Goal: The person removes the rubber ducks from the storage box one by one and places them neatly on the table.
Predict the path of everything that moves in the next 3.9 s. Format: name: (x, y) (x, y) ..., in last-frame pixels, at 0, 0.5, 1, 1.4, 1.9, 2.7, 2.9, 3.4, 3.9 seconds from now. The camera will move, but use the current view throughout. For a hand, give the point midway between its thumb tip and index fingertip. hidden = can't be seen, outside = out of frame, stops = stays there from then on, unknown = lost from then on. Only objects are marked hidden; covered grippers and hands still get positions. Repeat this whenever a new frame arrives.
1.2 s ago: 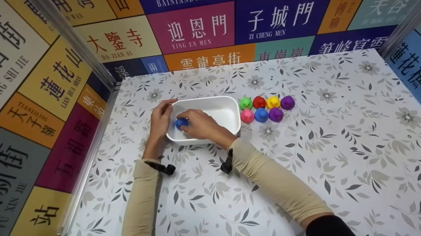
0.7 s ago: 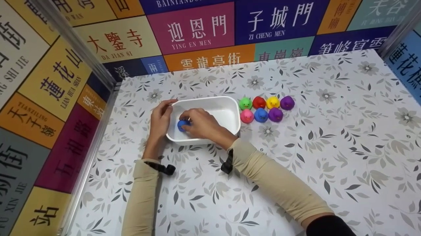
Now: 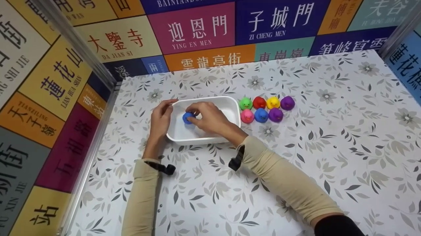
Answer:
blue rubber duck: (189, 118) (197, 112) (213, 107) (225, 108) (244, 111) (279, 111) (286, 107) (292, 116) (291, 116)
right hand: (191, 113) (200, 106) (217, 101) (231, 103) (250, 107) (286, 107) (293, 104) (298, 110) (298, 112)

